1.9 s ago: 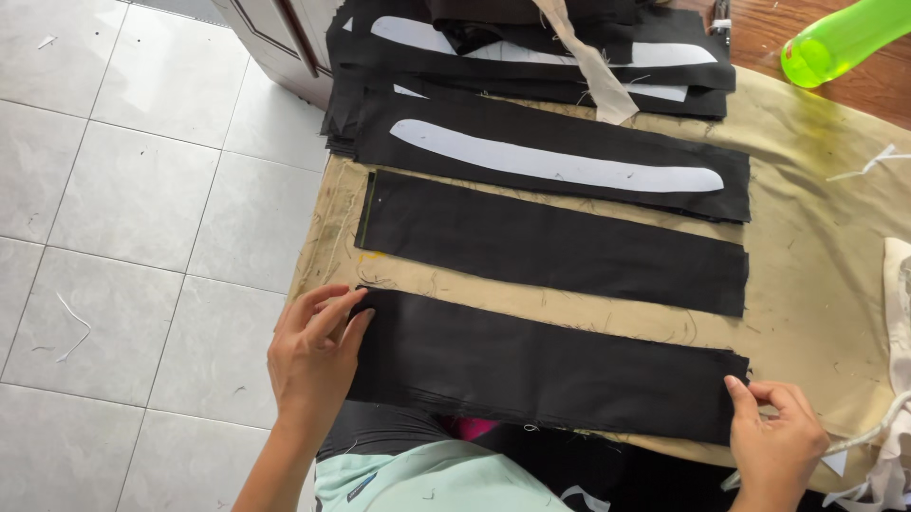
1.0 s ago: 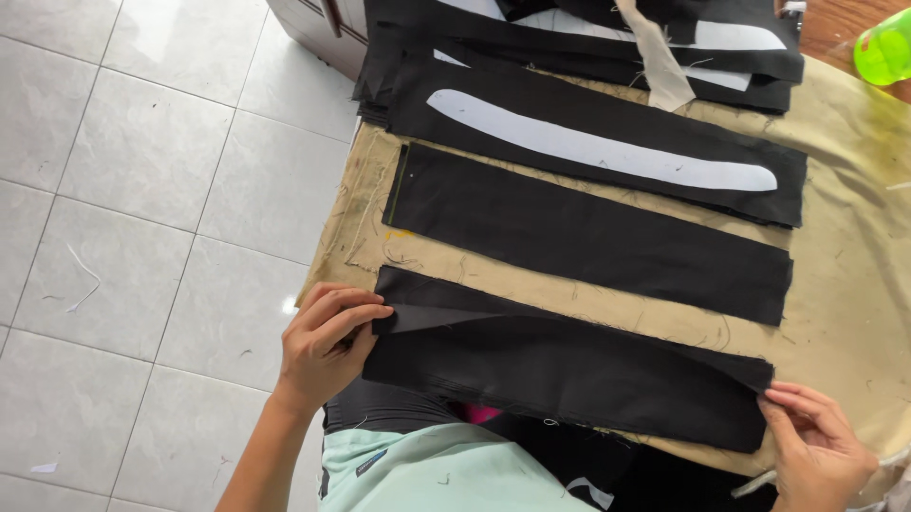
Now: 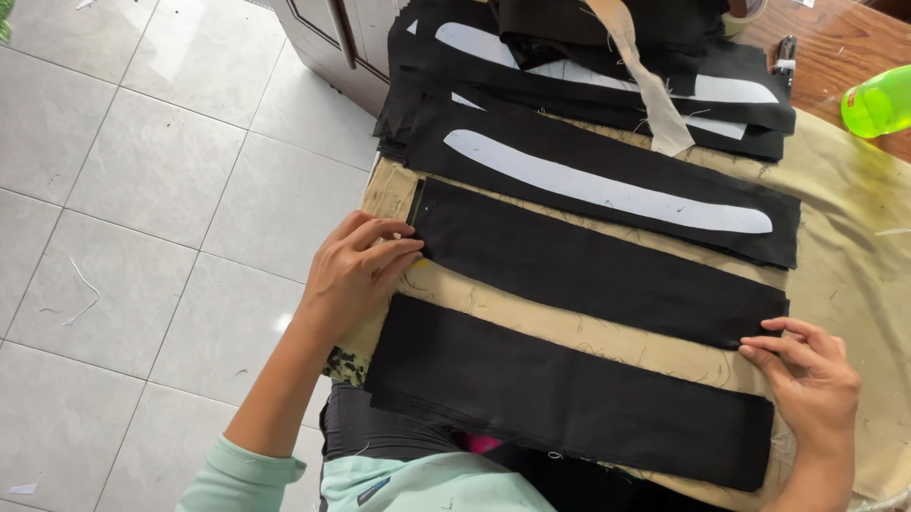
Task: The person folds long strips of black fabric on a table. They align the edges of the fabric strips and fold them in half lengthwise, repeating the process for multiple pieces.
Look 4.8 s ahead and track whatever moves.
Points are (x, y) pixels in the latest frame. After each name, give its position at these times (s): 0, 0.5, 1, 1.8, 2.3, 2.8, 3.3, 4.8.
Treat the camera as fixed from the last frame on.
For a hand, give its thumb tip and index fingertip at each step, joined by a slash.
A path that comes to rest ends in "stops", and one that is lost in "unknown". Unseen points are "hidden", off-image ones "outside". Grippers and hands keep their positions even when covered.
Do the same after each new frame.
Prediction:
plain black fabric strip: (569, 394) (569, 394) (569, 394) (569, 394) (569, 394) (562, 400) (575, 403) (570, 374)
left hand: (423, 263)/(422, 256) (429, 263)/(425, 250) (412, 224)/(410, 240) (401, 253)/(407, 253) (409, 337)/(400, 313) (392, 327)/(379, 322) (374, 320)/(390, 315) (397, 317)/(398, 314)
right hand: (747, 355)/(751, 349) (779, 305)/(779, 308) (767, 277)/(777, 283) (784, 333)/(786, 340) (746, 436)/(775, 418) (761, 428)/(772, 437) (805, 440)/(819, 443) (784, 415)/(779, 415)

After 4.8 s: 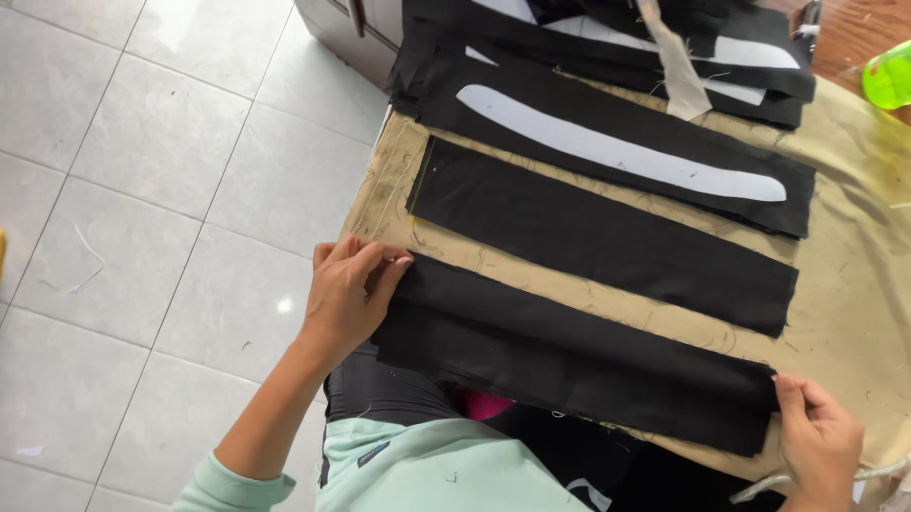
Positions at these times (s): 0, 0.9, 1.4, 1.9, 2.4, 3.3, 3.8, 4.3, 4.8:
plain black fabric strip: (576, 334) (577, 337) (613, 190) (626, 152) (641, 146) (657, 220) (662, 221) (621, 252) (606, 240)
black fabric strip with white interfacing: (615, 148) (615, 148) (615, 148) hidden hidden (650, 199) (658, 196) hidden hidden
left hand: (406, 271)/(407, 269) (409, 304)/(410, 270) (432, 128)/(434, 92) (466, 98)/(466, 88) (464, 98)/(467, 85) (461, 96)/(477, 66) (453, 83)/(451, 75) (436, 173)/(427, 163) (439, 179)/(422, 159)
right hand: (785, 384)/(780, 386) (757, 398)/(777, 395) (804, 259)/(823, 252) (774, 208)/(793, 191) (796, 210)/(809, 211) (863, 379)/(847, 396) (859, 362)/(893, 361) (812, 312)/(839, 312) (778, 290)/(798, 296)

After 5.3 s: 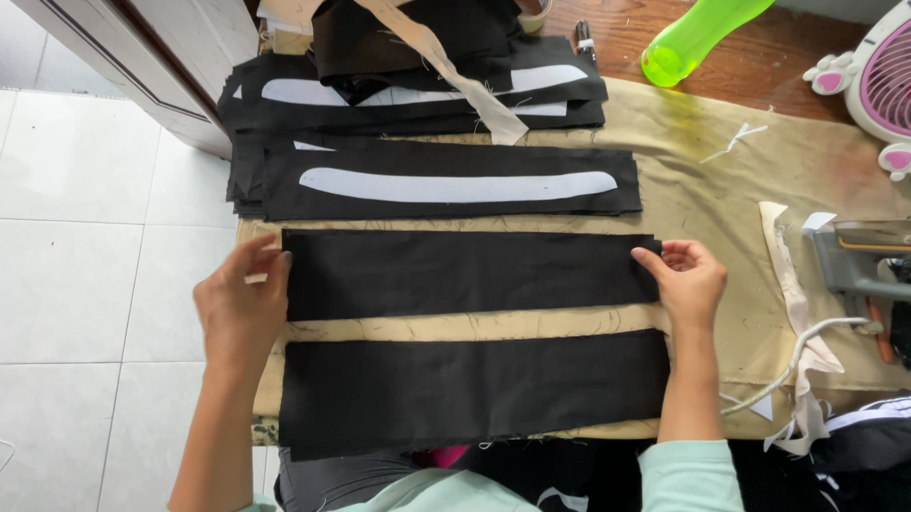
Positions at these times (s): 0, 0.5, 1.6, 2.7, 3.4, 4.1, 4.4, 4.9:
plain black fabric strip: (473, 390) (473, 390) (475, 386) (481, 393) (482, 391) (528, 444) (503, 433) (513, 409)
left hand: (283, 269)/(275, 247) (298, 388)/(287, 355) (306, 374)/(305, 371) (325, 373)/(322, 353) (347, 373)/(339, 352) (396, 398)/(400, 398) (357, 428)/(366, 424) (333, 395)/(334, 391)
right hand: (636, 258)/(665, 255) (645, 367)/(662, 349) (658, 358)/(668, 368) (639, 372)/(644, 361) (657, 391)/(673, 387) (744, 487)/(732, 472) (730, 469)/(720, 455) (728, 434)/(708, 400)

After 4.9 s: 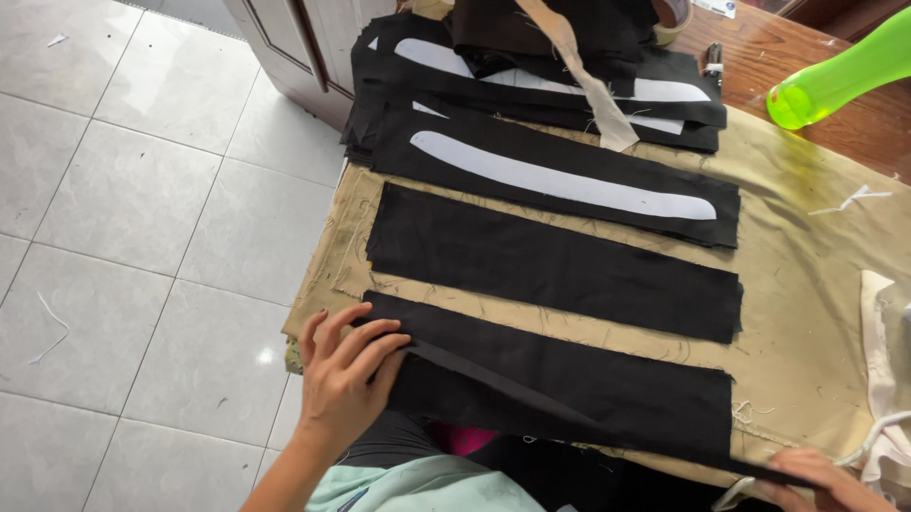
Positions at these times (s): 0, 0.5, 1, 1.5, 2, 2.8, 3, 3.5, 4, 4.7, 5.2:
plain black fabric strip: (569, 412) (576, 232) (569, 195) stops
left hand: (403, 352)/(405, 348) (427, 174)/(426, 168) (429, 151)/(424, 138) (418, 152)/(406, 125) (412, 159)/(410, 138) (413, 155)/(398, 116) (410, 154)/(401, 112) (409, 157)/(407, 111) (411, 157)/(410, 106) (402, 139)/(399, 128) (397, 130)/(394, 132)
right hand: (770, 500)/(759, 459) (747, 291)/(764, 275) (714, 225)/(728, 216) (711, 228)/(726, 223) (711, 227)/(722, 225) (717, 240)/(727, 239) (734, 246)/(762, 255) (767, 255)/(763, 244) (761, 259)/(757, 242) (733, 251)/(753, 227) (724, 255)/(742, 254)

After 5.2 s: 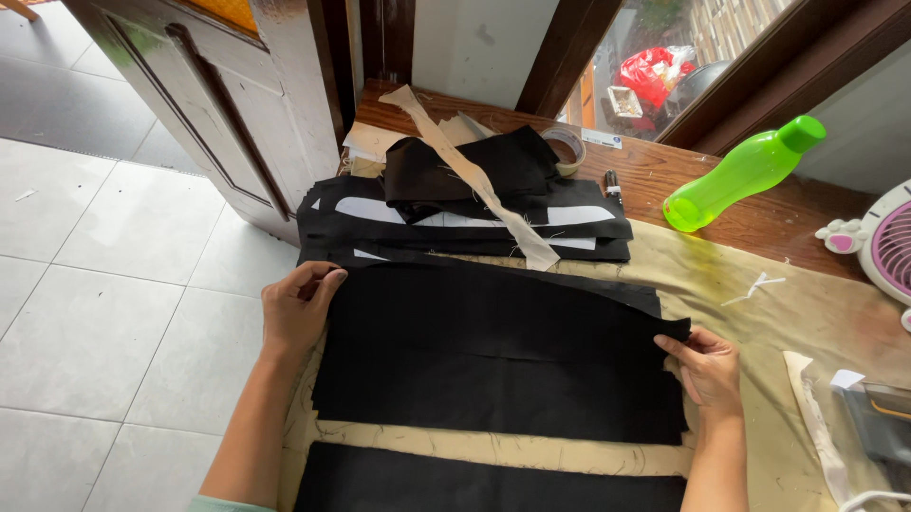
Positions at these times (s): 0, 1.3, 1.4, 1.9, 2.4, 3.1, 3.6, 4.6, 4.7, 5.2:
plain black fabric strip: (501, 316) (511, 387) (504, 393) stops
plain black fabric strip: (491, 486) (491, 486) (491, 486) (491, 486) (491, 486) (491, 486) (491, 486) (491, 486) (491, 486) outside
left hand: (342, 277)/(340, 279) (330, 332)/(304, 382) (343, 350)/(331, 384) (342, 357)/(333, 372) (336, 367)/(324, 365) (330, 364)/(315, 361) (325, 500)/(320, 465) outside outside outside
right hand: (661, 353)/(676, 351) (691, 405)/(696, 396) (672, 405)/(673, 403) (668, 395)/(673, 405) (680, 394)/(684, 409) (670, 397)/(683, 412) outside outside outside outside/(692, 508)

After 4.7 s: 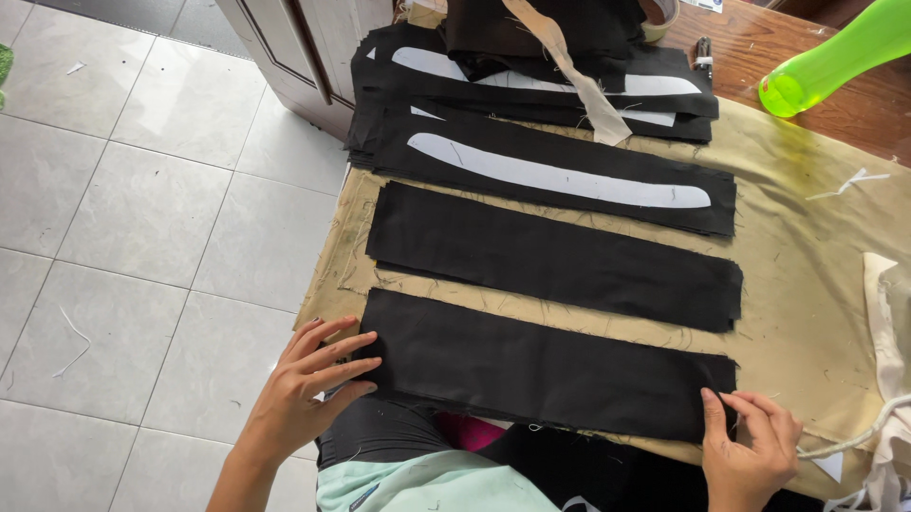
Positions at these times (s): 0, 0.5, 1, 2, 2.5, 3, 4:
plain black fabric strip: (545, 367) (548, 376) (552, 356) (549, 340) (550, 347) (538, 373) (547, 346)
left hand: (374, 395)/(384, 370) (365, 382)/(367, 378) (356, 348)/(361, 340) (365, 311)/(361, 321) (361, 312)/(363, 324) (346, 368)/(358, 371) (352, 314)/(353, 314)
right hand: (711, 394)/(727, 405) (748, 415)/(728, 384) (742, 384)/(755, 410) (734, 355)/(736, 363) (735, 358)/(739, 367) (736, 403)/(722, 401) (742, 390)/(751, 385)

